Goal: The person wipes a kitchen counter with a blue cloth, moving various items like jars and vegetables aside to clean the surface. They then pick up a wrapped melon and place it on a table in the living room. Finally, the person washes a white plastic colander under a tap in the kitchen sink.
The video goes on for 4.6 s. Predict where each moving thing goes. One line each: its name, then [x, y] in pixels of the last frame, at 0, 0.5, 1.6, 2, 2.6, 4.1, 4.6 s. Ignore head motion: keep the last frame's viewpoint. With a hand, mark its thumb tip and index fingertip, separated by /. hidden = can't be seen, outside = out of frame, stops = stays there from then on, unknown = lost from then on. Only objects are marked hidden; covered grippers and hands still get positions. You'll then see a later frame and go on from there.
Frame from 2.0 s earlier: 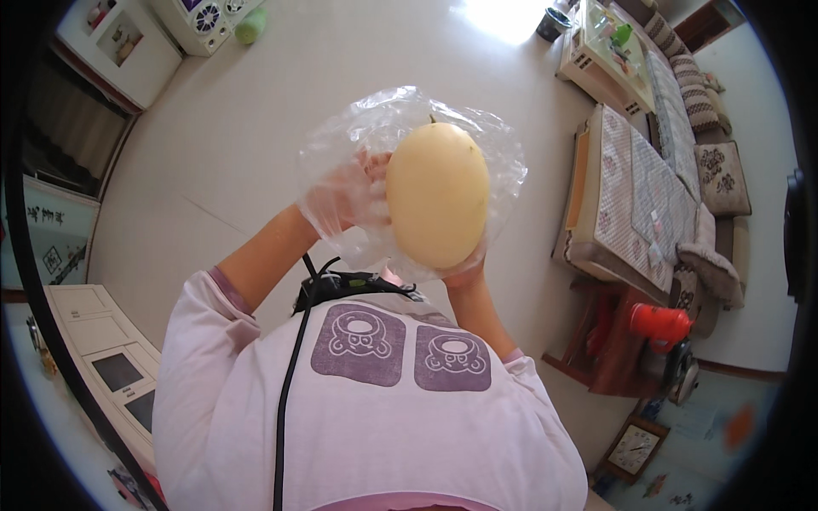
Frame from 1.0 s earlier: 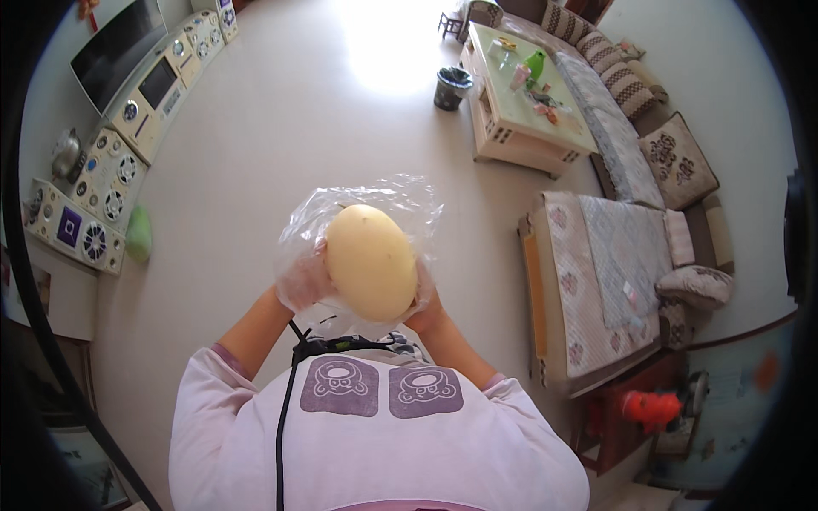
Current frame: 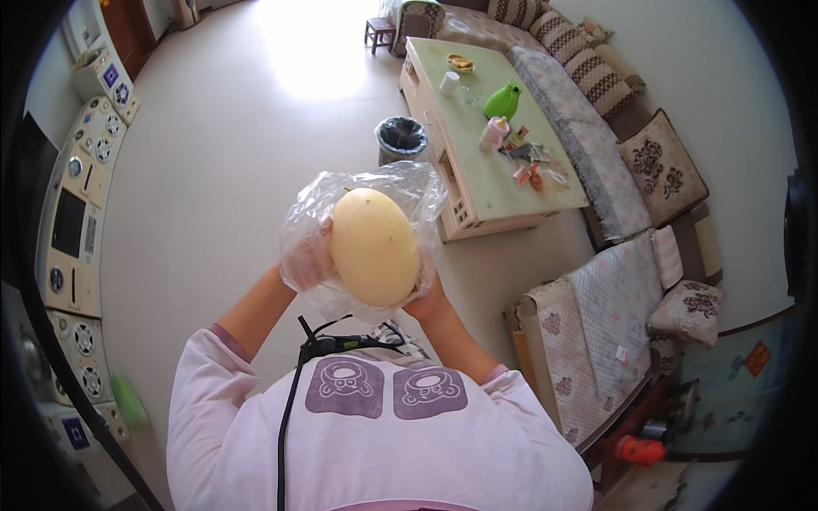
yellow melon in clear plastic wrap: [373, 247] [360, 102] [378, 13] [404, 12] [397, 20] [453, 78] [451, 85]
left hand: [332, 226]/[359, 227] [340, 89]/[353, 91] [368, 4]/[382, 10] [401, 3]/[410, 9] [395, 13]/[404, 19] [453, 70]/[456, 79] [453, 74]/[455, 85]
right hand: [414, 245]/[388, 235] [391, 96]/[371, 94] [398, 14]/[391, 17] [425, 10]/[422, 15] [443, 75]/[441, 82] [474, 82]/[463, 86] [470, 90]/[460, 95]

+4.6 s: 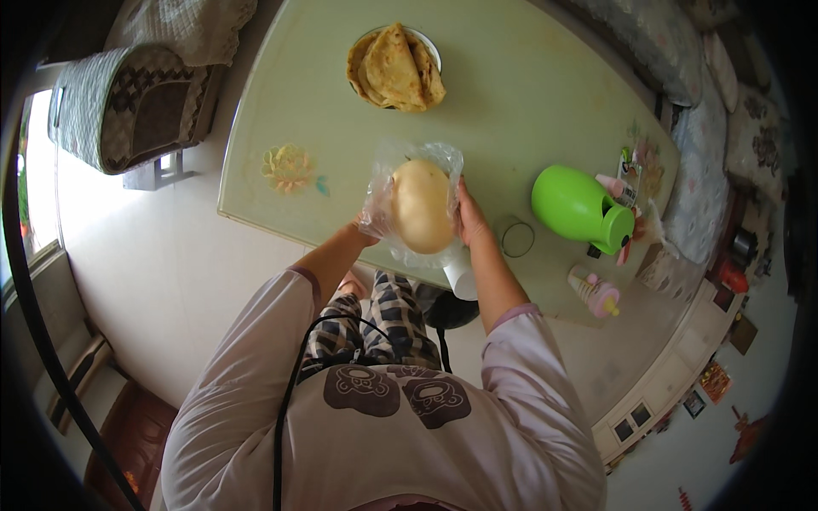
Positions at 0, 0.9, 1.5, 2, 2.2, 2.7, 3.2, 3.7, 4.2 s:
left hand: [391, 179]/[414, 180] [212, 273]/[215, 262] [203, 387]/[205, 381] [157, 374]/[161, 372] [148, 370]/[150, 369] [92, 331]/[94, 330] [73, 317]/[75, 316] [57, 297]/[59, 296] [39, 272]/[40, 271]
right hand: [461, 176]/[441, 179] [377, 239]/[372, 215] [247, 235]/[255, 219] [119, 239]/[123, 230] [82, 258]/[84, 252] [72, 232]/[76, 224] [60, 226]/[63, 223] [42, 226]/[45, 223] [39, 207]/[41, 205]

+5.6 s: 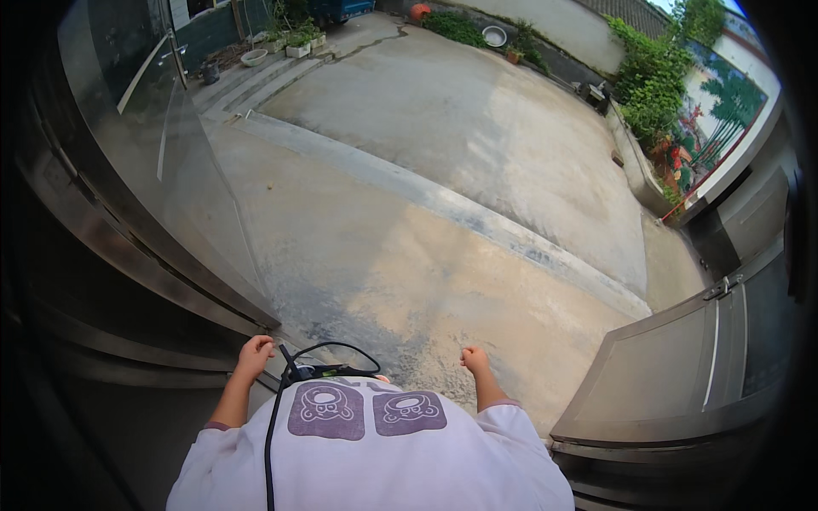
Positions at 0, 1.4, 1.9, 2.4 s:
left hand: [270, 347]/[272, 342] [264, 145]/[264, 147] [237, 109]/[237, 110] [202, 116]/[202, 117]
right hand: [462, 352]/[458, 353] [382, 126]/[381, 129] [353, 129]/[354, 132] [267, 86]/[268, 89]

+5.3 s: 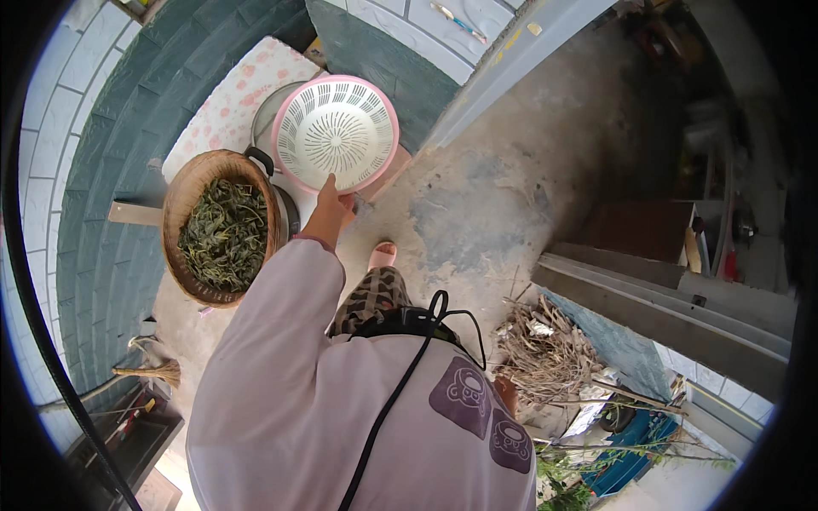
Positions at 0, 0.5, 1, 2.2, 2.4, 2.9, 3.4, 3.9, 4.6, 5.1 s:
white plastic colander with pink rim: [336, 134] [370, 207] [570, 149] [693, 131] [699, 136] [704, 146] [705, 147] [713, 185] [707, 203] [716, 177]
left hand: [329, 173]/[338, 178] [367, 259]/[370, 262] [535, 181]/[527, 178] [675, 95]/[675, 79] [686, 95]/[685, 102] [698, 106]/[697, 112] [702, 102]/[699, 109] [720, 143]/[716, 153] [718, 160]/[712, 169] [723, 142]/[716, 150]
right hand: [496, 380]/[495, 378] [544, 307]/[540, 303] [594, 269]/[590, 266] [703, 176]/[697, 162] [707, 177]/[701, 162] [706, 183]/[703, 173] [700, 183]/[697, 176] [702, 216]/[700, 212] [666, 244]/[662, 238] [688, 229]/[686, 225]

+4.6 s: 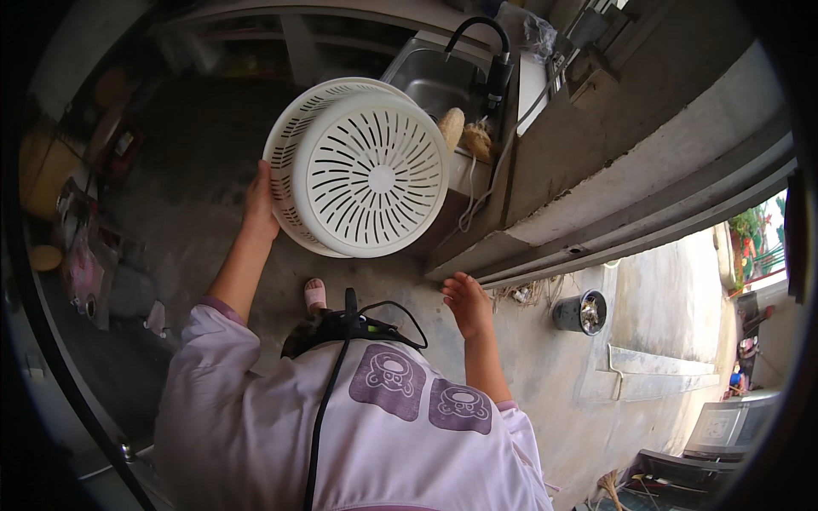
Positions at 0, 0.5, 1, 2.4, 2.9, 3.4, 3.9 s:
white plastic colander with pink rim: [358, 169] [273, 99] [302, 47] [409, 43] [420, 81] [417, 88] [419, 92]
black faucet lever: hidden hidden [479, 76] [479, 76] [479, 76] [479, 76] [487, 103]
left hand: [262, 160]/[283, 159] [206, 100]/[225, 103] [243, 46]/[259, 48] [390, 8]/[397, 20] [422, 50]/[425, 63] [422, 56]/[424, 69] [419, 56]/[421, 71]
right hand: [469, 277]/[456, 275] [410, 192]/[402, 192] [410, 118]/[404, 118] [454, 54]/[460, 58] [470, 37]/[476, 42] [462, 55]/[475, 56] [466, 93]/[485, 91]

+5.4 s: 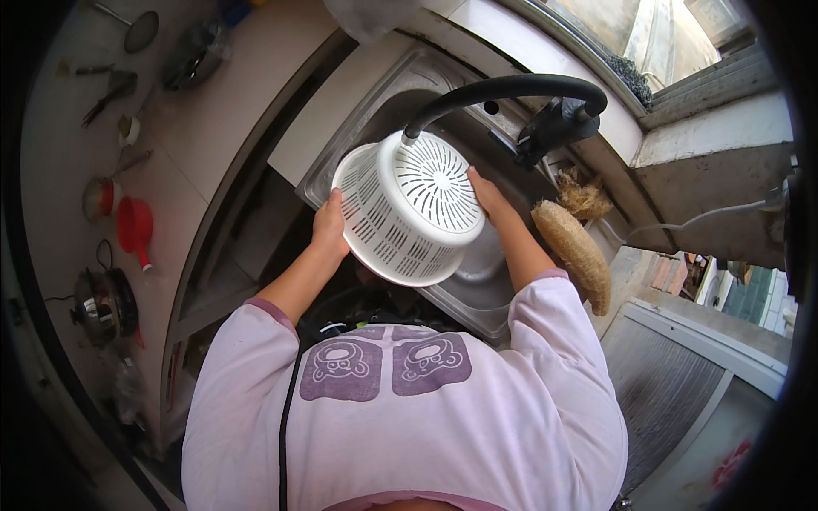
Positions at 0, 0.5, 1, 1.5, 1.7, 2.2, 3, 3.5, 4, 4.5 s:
white plastic colander with pink rim: [409, 207] [414, 193] [420, 213] [418, 211] [410, 207] [410, 202] [427, 210] [429, 205] [431, 210] [436, 222]
left hand: [335, 191]/[353, 188] [339, 161]/[361, 171] [347, 187]/[367, 188] [356, 186]/[376, 194] [339, 175]/[359, 182] [341, 185]/[363, 186] [357, 183]/[377, 186] [354, 182]/[374, 187] [367, 175]/[387, 183] [372, 175]/[394, 183]
right hand: [468, 165]/[460, 180] [472, 142]/[462, 140] [384, 157]/[384, 148] [455, 144]/[453, 143] [426, 133]/[426, 124] [461, 150]/[459, 159] [412, 161]/[412, 143] [474, 212]/[498, 192] [390, 199]/[389, 176] [399, 161]/[410, 161]

